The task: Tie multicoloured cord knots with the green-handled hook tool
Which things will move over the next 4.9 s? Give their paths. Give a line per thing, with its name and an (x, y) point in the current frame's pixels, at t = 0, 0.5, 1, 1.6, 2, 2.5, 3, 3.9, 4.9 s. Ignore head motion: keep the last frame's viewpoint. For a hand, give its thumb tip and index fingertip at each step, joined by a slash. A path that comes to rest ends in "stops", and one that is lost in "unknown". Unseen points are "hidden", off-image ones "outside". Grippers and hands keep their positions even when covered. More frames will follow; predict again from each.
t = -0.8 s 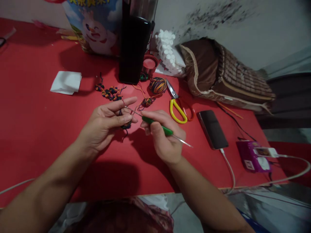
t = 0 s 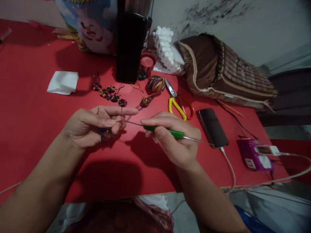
green-handled hook tool: (164, 131) (155, 121) (155, 115) (154, 127) (161, 125) (155, 126) (158, 119) (158, 124) (168, 142)
multicoloured knotwork with long cord: (108, 132) (127, 124) (129, 122) (129, 121) (134, 122) (132, 121) (136, 119) (136, 133) (143, 167)
left hand: (119, 121)/(133, 111) (140, 119)/(136, 100) (144, 121)/(137, 102) (144, 130)/(138, 103) (142, 128)/(136, 102) (142, 131)/(135, 101) (139, 121)/(135, 102) (120, 99)/(126, 95) unknown
right hand: (154, 129)/(141, 123) (152, 114)/(140, 108) (148, 110)/(143, 107) (134, 125)/(129, 117) (140, 119)/(135, 114) (134, 122)/(133, 118) (139, 116)/(142, 111) (137, 125)/(140, 122) (142, 159)/(143, 148)

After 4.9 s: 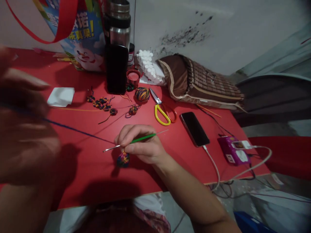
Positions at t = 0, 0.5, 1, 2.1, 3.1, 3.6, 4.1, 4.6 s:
green-handled hook tool: (142, 138) (141, 146) (138, 140) (139, 134) (141, 136) (137, 139) stops
multicoloured knotwork with long cord: (123, 159) (122, 170) (126, 161) (127, 151) (127, 153) (124, 159) stops
right hand: (122, 153)/(124, 144) (122, 163)/(123, 153) (124, 157)/(125, 149) (127, 145)/(127, 138) (126, 147)/(126, 140) (123, 154)/(124, 146) stops

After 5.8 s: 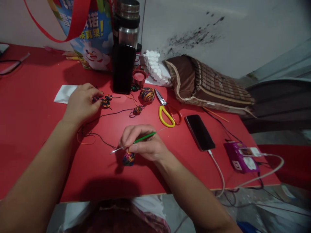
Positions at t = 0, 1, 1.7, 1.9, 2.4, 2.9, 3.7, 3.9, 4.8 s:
green-handled hook tool: (143, 138) (143, 139) (153, 124) (153, 121) (155, 116) (162, 116) (157, 118) (157, 117) (163, 113)
multicoloured knotwork with long cord: (128, 158) (128, 158) (135, 129) (135, 124) (144, 120) (150, 124) (147, 130) (145, 127) (156, 123)
small dark multicoloured cord knot: (95, 99) (89, 93) hidden hidden hidden hidden hidden hidden hidden
left hand: (103, 100)/(105, 96) (96, 96)/(95, 93) unknown
right hand: (129, 152)/(129, 145) (128, 153)/(127, 145) (135, 124)/(139, 120) (137, 117)/(141, 114) (143, 114)/(145, 112) (151, 116)/(153, 115) (149, 121)/(148, 119) (146, 119)/(147, 117) (156, 114)/(155, 110)

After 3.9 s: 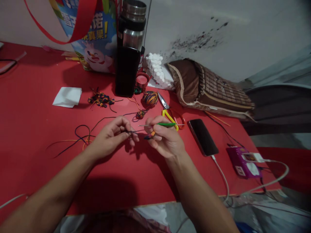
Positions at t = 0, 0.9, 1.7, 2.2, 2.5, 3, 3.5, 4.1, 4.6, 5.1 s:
green-handled hook tool: (165, 125) (171, 121) (162, 124) (160, 127) (154, 127) (154, 129) (150, 136) (153, 128) (157, 129) (152, 135)
multicoloured knotwork with long cord: (151, 135) (164, 132) (152, 136) (144, 135) (136, 132) (130, 126) (127, 129) (130, 132) stops
left hand: (133, 134)/(130, 134) (106, 123)/(107, 127) (140, 150)/(137, 149) (133, 131)/(140, 133) (132, 129)/(136, 117) (139, 130)/(134, 115) (135, 131)/(130, 112) (139, 137)/(136, 118) (140, 138)/(139, 120) (141, 139)/(139, 119)
right hand: (154, 127)/(153, 125) (163, 122)/(162, 117) (149, 124)/(149, 121) (142, 124)/(144, 121) (137, 123)/(140, 120) (138, 123)/(140, 120) (140, 131)/(133, 123) (150, 120)/(139, 120) (151, 118)/(143, 128) (133, 132)/(133, 128)

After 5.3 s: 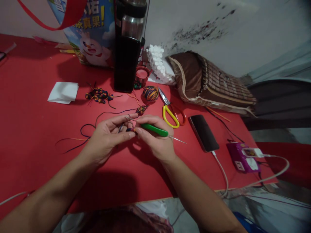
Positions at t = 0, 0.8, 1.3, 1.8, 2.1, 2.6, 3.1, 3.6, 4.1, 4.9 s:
right hand: (134, 127)/(137, 122) (143, 123)/(136, 118) (146, 120)/(140, 113) (155, 114)/(143, 126) (155, 116)/(145, 128) (156, 110)/(144, 121) (141, 122)/(138, 115) (135, 127)/(133, 120) (149, 117)/(138, 118) (136, 127)/(136, 123)

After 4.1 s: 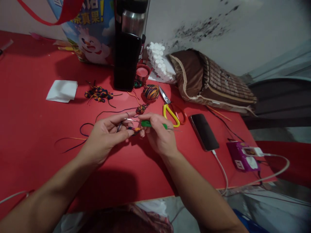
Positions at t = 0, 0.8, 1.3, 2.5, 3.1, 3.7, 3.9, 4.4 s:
green-handled hook tool: (154, 125) (154, 128) (153, 129) (161, 129) (157, 134) (155, 135) (154, 136) (146, 144)
multicoloured knotwork with long cord: (133, 130) (133, 130) (133, 128) (129, 127) (129, 126) (126, 122) stops
left hand: (138, 130)/(136, 113) (138, 130)/(139, 117) (140, 130)/(137, 113) (134, 126)/(131, 109) (133, 126)/(129, 109) (129, 121)/(125, 104) (128, 122)/(125, 105) (132, 122)/(129, 110)
right hand: (150, 116)/(139, 117) (137, 127)/(136, 122) (139, 127)/(137, 121) (158, 118)/(147, 125) (149, 126)/(138, 129) (147, 128)/(136, 127) (144, 129)/(134, 128) (129, 143)/(126, 125)

